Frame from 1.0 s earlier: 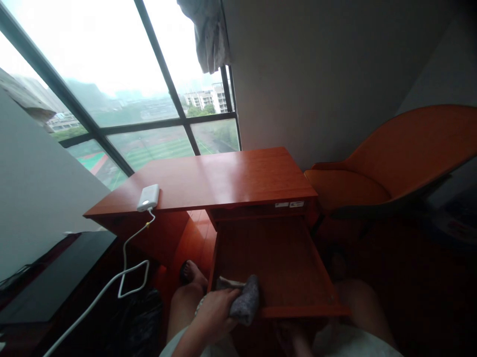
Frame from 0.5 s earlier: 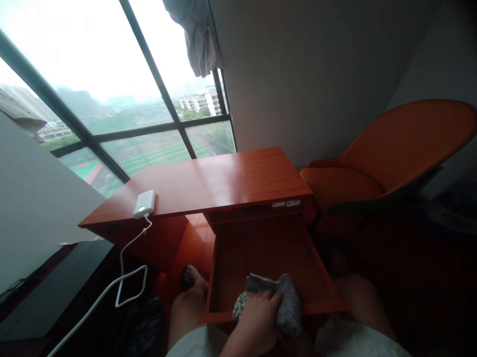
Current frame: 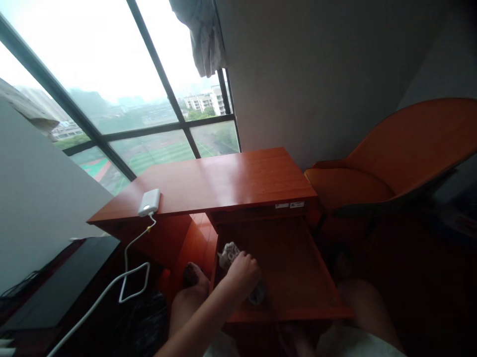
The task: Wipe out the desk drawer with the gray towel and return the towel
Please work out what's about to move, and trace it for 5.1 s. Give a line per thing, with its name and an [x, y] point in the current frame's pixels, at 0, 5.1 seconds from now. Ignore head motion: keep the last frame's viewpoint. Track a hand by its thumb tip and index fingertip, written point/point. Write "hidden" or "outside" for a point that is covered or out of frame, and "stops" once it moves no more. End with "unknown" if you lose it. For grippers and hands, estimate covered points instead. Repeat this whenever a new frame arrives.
gray patterned towel: [240, 272] [292, 306]
left hand: [258, 280]/[260, 283] [307, 329]/[299, 294]

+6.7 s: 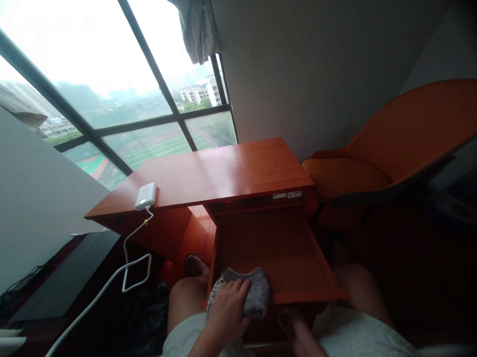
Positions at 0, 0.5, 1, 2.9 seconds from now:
gray patterned towel: [243, 292] [311, 283] [286, 237] [240, 227]
left hand: [247, 317]/[252, 284] [335, 307]/[321, 281] [295, 241]/[293, 226] [246, 239]/[247, 222]

